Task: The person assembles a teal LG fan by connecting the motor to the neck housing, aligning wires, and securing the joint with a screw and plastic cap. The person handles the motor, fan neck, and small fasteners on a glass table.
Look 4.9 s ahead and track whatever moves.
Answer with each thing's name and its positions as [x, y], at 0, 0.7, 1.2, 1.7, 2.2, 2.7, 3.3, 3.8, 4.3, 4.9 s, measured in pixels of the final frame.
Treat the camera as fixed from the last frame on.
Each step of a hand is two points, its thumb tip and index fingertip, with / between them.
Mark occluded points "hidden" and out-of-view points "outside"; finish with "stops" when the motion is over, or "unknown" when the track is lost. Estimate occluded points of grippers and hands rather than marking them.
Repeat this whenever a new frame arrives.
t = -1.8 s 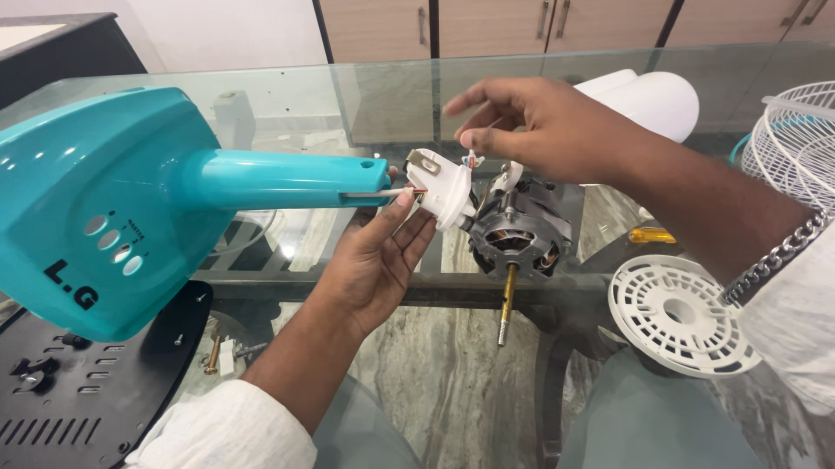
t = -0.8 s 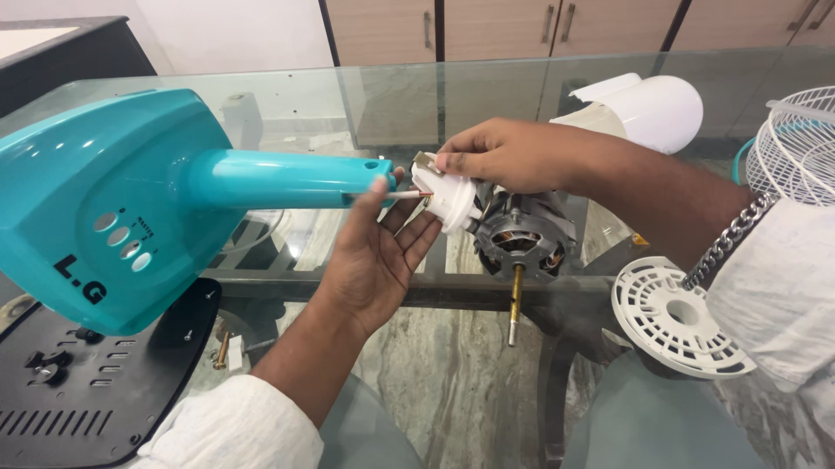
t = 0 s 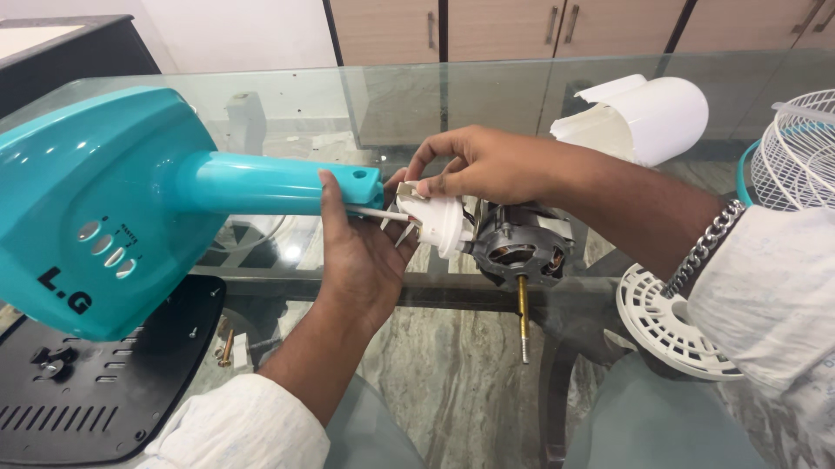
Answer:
teal LG fan base with neck: [159, 195] [181, 187] [193, 177] [191, 180] [198, 177] [196, 176] [198, 174] stops
fan motor with white neck bracket: [514, 240] [523, 246] [527, 247] [526, 242] [526, 241] [520, 234] [516, 227] stops
left hand: [319, 177]/[399, 175] [378, 183]/[392, 189] [409, 196]/[416, 199] [413, 198]/[415, 199] [412, 199]/[411, 199] [411, 199]/[418, 198] [420, 202]/[424, 190] [418, 193]/[423, 185] [408, 190]/[408, 180] [405, 189]/[408, 183]
right hand: [416, 191]/[405, 186] [427, 198]/[423, 190] [433, 196]/[435, 189] [453, 143]/[469, 139] [529, 229]/[564, 225] [511, 225]/[528, 196] [501, 235]/[540, 164] [502, 228]/[534, 163] [501, 235]/[521, 162] [502, 242]/[529, 155]

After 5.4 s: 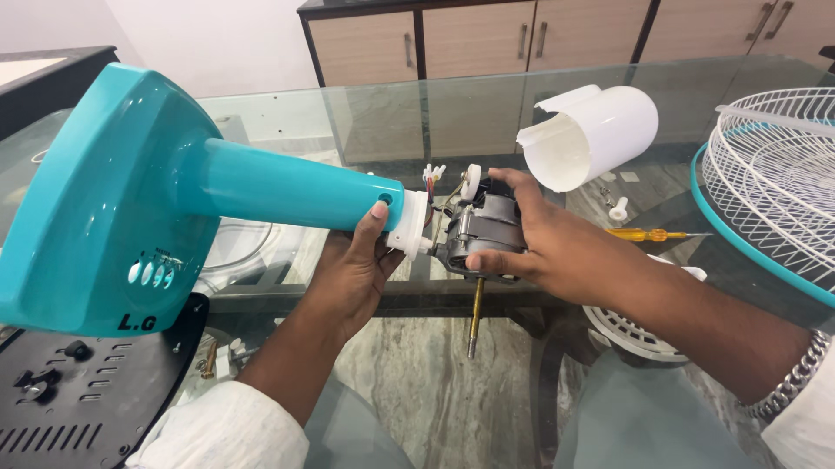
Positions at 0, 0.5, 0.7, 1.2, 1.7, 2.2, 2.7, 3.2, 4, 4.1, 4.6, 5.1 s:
teal LG fan base with neck: [175, 190] [173, 193] [174, 194] [180, 193] [181, 195] [166, 197] [190, 196] [185, 198] [152, 205] [177, 200] stops
fan motor with white neck bracket: [481, 232] [478, 238] [477, 238] [476, 240] [468, 251] stops
brass bolt: [210, 361] [210, 361] [210, 361] [210, 361] [210, 361] [210, 361] [210, 361] [197, 365] [232, 219] [272, 156] [402, 187] [390, 204]
left hand: [380, 202]/[386, 196] [379, 200]/[381, 197] [380, 202]/[385, 198] [379, 204]/[391, 201] [381, 204]/[386, 199] [384, 213]/[399, 200] [378, 215]/[388, 204] [392, 212]/[404, 214] [389, 215]/[395, 206] [388, 216]/[391, 205] [317, 199]/[402, 200] [323, 199]/[397, 204]
right hand: [468, 265]/[494, 171] [481, 285]/[500, 174] [481, 296]/[484, 186] [481, 298]/[475, 194] [489, 270]/[498, 169] [321, 250]/[312, 207] [222, 356]/[215, 333] [215, 385]/[192, 367] [240, 233]/[218, 211] [301, 165]/[290, 140] [418, 185]/[411, 175] [401, 203]/[400, 191]

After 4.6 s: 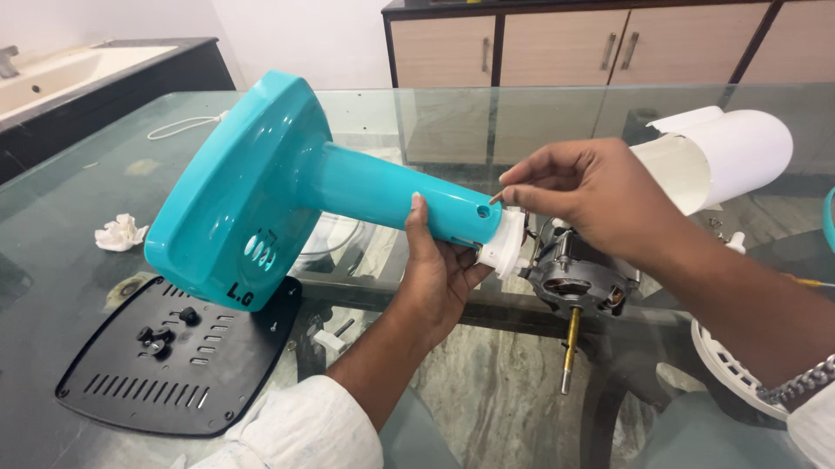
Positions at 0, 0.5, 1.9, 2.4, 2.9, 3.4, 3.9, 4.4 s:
fan motor with white neck bracket: [577, 271] [577, 271] [577, 271] [577, 271] [577, 271] [563, 262] [565, 269] [572, 254]
brass bolt: [497, 197] [483, 212] [484, 212] [483, 211] hidden hidden hidden hidden
left hand: [410, 200]/[488, 208] [416, 201]/[482, 212] [420, 198]/[481, 210] [418, 199]/[480, 211] [474, 211]/[476, 208] [471, 217]/[471, 214] [466, 215]/[459, 216] [465, 204]/[462, 208]
right hand: [516, 196]/[508, 185] [496, 213]/[494, 200] [506, 206]/[485, 198] [518, 218]/[493, 211] [545, 190]/[568, 159] [561, 237]/[626, 216] [559, 239]/[564, 269] [565, 244]/[571, 227]

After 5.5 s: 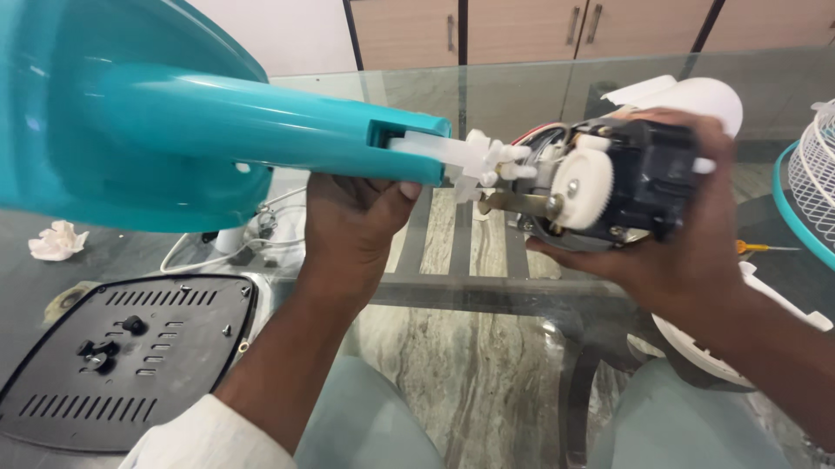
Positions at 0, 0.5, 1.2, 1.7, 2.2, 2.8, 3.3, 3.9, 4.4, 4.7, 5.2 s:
teal LG fan base with neck: [150, 115] [123, 151] [234, 162] [282, 167] [286, 164] [277, 161] [270, 160] [272, 159] [270, 161] [274, 162] [266, 150]
fan motor with white neck bracket: [600, 185] [621, 187] [581, 204] [572, 217] [556, 230] [527, 256] [520, 254] [501, 262] stops
left hand: [422, 176]/[396, 162] [426, 211]/[343, 121] [432, 221]/[420, 195] [398, 179]/[429, 211] [428, 181]/[440, 194] [425, 195]/[440, 204] [419, 195]/[438, 202] [419, 201]/[435, 202] [421, 200]/[435, 204] [423, 200]/[433, 197] [414, 209]/[429, 198]
right hand: [549, 257]/[649, 127] [594, 236]/[699, 146] [592, 237]/[621, 183] [571, 258]/[585, 214] [565, 263]/[565, 221] [563, 305]/[532, 248] [565, 293]/[521, 248] [582, 320]/[529, 253] [477, 185]/[467, 151] [412, 190]/[407, 166] [289, 278]/[289, 260]

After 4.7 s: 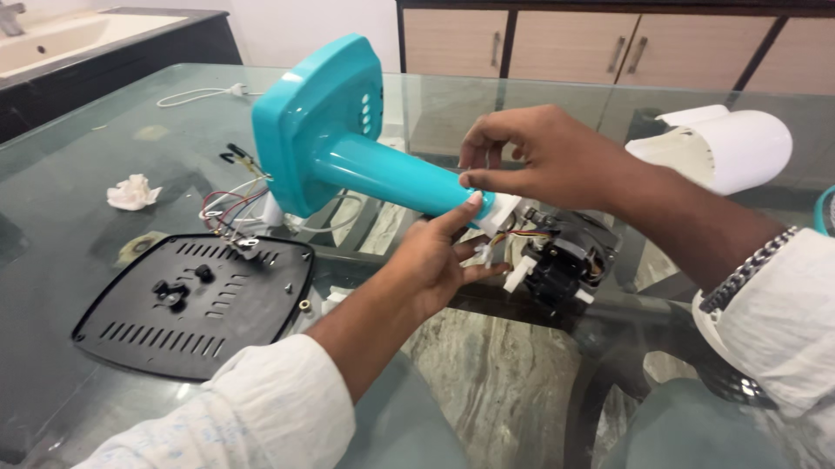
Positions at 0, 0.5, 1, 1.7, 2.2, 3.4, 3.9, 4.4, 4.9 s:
teal LG fan base with neck: [342, 146] [334, 134] [351, 141] [333, 130] [337, 144] [332, 141] [333, 141] [330, 145] [326, 147]
small brass nut: [304, 305] [304, 305] [298, 302] [334, 211] [507, 164] [467, 196] stops
left hand: [474, 198]/[480, 197] [463, 206]/[476, 199] [475, 221]/[477, 212] [455, 206]/[480, 201] [446, 192]/[456, 203] [447, 193]/[460, 204] [447, 199]/[457, 204] [448, 202]/[457, 209] [446, 203]/[454, 212]
right hand: [470, 185]/[467, 163] [348, 251]/[348, 235] [309, 316]/[312, 293] [348, 219]/[340, 208] [519, 169]/[508, 162] [478, 202]/[468, 190] [479, 197]/[468, 178] [479, 203]/[476, 192] [474, 206]/[474, 194]

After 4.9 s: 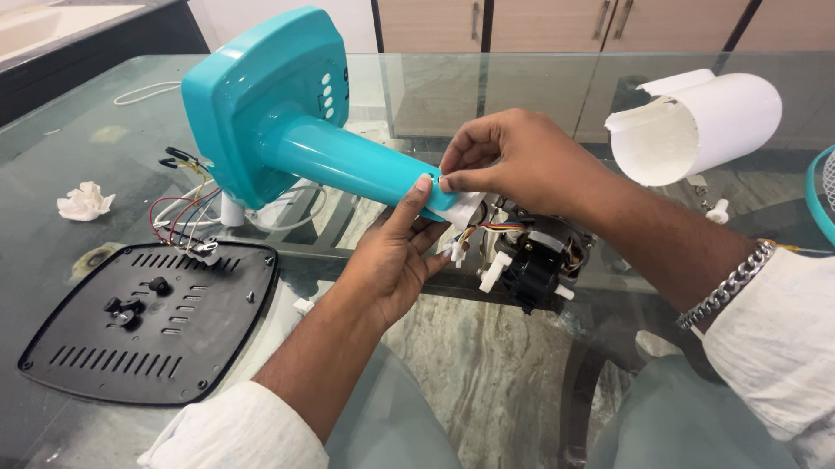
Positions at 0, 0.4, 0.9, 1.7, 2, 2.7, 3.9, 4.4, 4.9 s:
right hand: [450, 184]/[449, 171] [455, 181]/[449, 171] [454, 188]/[452, 169] [454, 188]/[450, 165] [454, 183]/[451, 161] [454, 180]/[442, 160] [453, 183]/[441, 169] [446, 180]/[438, 158] [452, 201]/[452, 154]

